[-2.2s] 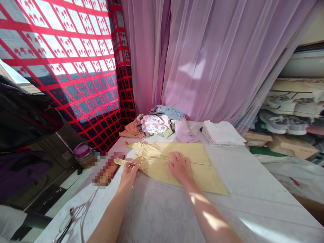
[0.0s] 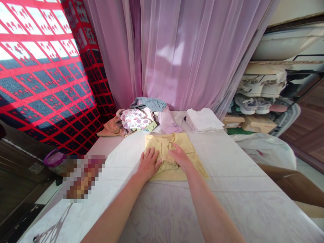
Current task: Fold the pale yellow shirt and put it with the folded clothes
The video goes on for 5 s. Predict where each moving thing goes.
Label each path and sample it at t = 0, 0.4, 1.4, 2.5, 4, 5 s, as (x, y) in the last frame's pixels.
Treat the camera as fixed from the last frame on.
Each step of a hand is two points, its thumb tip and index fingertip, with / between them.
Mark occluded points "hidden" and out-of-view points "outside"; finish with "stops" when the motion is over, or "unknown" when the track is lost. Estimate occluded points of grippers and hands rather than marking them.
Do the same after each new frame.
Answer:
left hand: (162, 161)/(161, 155) (161, 153)/(161, 148) (165, 158)/(161, 147) (170, 148)/(167, 142) (152, 145)/(149, 140) (152, 145)/(150, 140)
right hand: (168, 152)/(171, 144) (172, 161)/(169, 156) (182, 137)/(181, 134) (174, 147)/(177, 141) (189, 142)/(189, 143) (178, 147)/(181, 141)

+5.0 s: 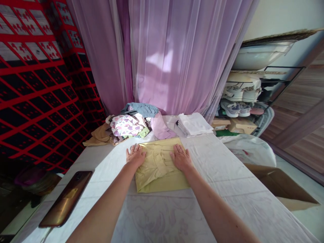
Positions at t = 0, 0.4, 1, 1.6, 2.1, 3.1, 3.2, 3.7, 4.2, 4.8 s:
left hand: (145, 152)/(143, 146) (162, 168)/(157, 155) (162, 169)/(157, 155) (165, 176)/(162, 171) (164, 175)/(163, 177) (166, 179)/(168, 176) (166, 179)/(169, 176) (162, 172)/(164, 174) (163, 175)/(167, 171) (163, 175)/(169, 172)
right hand: (172, 152)/(175, 146) (175, 150)/(176, 145) (179, 160)/(178, 150) (187, 166)/(182, 165) (189, 168)/(184, 168) (189, 164)/(189, 169) (189, 165)/(190, 169) (188, 165)/(189, 165) (188, 166)/(188, 169) (183, 164)/(179, 162)

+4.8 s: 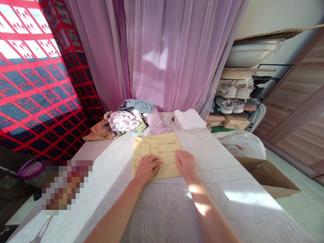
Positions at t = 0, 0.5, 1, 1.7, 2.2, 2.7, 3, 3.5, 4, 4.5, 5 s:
pale yellow garment: (157, 155) (158, 154) (158, 154) (159, 155) (158, 155) (140, 161) (140, 161) (140, 161) (142, 158) (156, 153) (157, 152)
left hand: (158, 165)/(163, 163) (158, 164)/(163, 164) (175, 169)/(173, 159) (137, 151)/(135, 149) (144, 153)/(143, 154) (120, 155)/(117, 156) (120, 155)/(117, 158) (121, 155)/(118, 158) (123, 157)/(118, 149) (137, 155)/(136, 155) (133, 155)/(128, 157)
right hand: (176, 155)/(173, 154) (175, 166)/(175, 157) (176, 165)/(175, 157) (174, 166)/(173, 156) (150, 180)/(151, 160) (159, 167)/(158, 158) (165, 155)/(167, 151) (161, 152)/(167, 154) (163, 144)/(164, 144) (172, 142)/(174, 137) (173, 154)/(178, 144)

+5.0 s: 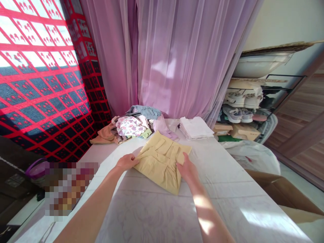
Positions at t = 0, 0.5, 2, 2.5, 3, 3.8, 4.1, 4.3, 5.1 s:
pale yellow garment: (162, 159) (167, 169) (170, 170) stops
left hand: (138, 161)/(133, 163) (147, 165)/(144, 169) (156, 143)/(156, 145) (154, 141)/(154, 143) (152, 138)/(152, 140) (150, 152)/(151, 147) (148, 151)/(151, 146) (149, 151)/(151, 145) (146, 151)/(149, 144)
right hand: (179, 163)/(184, 153) (176, 157)/(176, 150) (155, 165)/(152, 160) (155, 164)/(153, 160) unknown

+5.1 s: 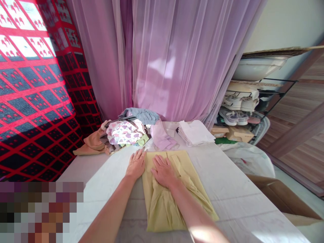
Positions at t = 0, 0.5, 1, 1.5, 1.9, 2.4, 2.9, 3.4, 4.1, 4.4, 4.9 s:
left hand: (142, 161)/(146, 153) (145, 178)/(145, 165) (148, 192)/(149, 179) (146, 199)/(147, 181) (145, 212)/(145, 213) (147, 219)/(143, 225) (147, 211)/(144, 197) (142, 209)/(146, 194) (143, 205)/(142, 206) (144, 205)/(144, 209) (142, 204)/(142, 202)
right hand: (152, 168)/(152, 159) (154, 184)/(153, 172) (156, 189)/(154, 176) (188, 192)/(185, 183) (186, 193)/(183, 184) (197, 193)/(194, 183) (201, 194)/(204, 183) (201, 195)/(201, 182) (200, 196)/(201, 181) (201, 196)/(201, 181) (202, 200)/(200, 182)

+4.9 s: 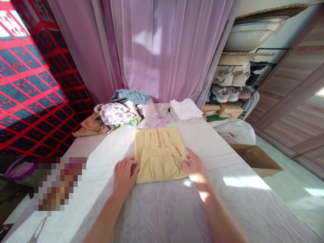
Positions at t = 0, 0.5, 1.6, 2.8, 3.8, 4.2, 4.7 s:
left hand: (136, 166)/(136, 166) (138, 167)/(140, 161) (138, 160)/(140, 154) (116, 134)/(114, 127) (135, 162)/(143, 161) (131, 183)/(146, 164) (139, 175)/(147, 167)
right hand: (186, 161)/(185, 149) (177, 143)/(173, 140) (154, 152)/(153, 154) (155, 154)/(153, 157) (186, 156)/(177, 155) (190, 177)/(178, 158) (187, 179)/(176, 161)

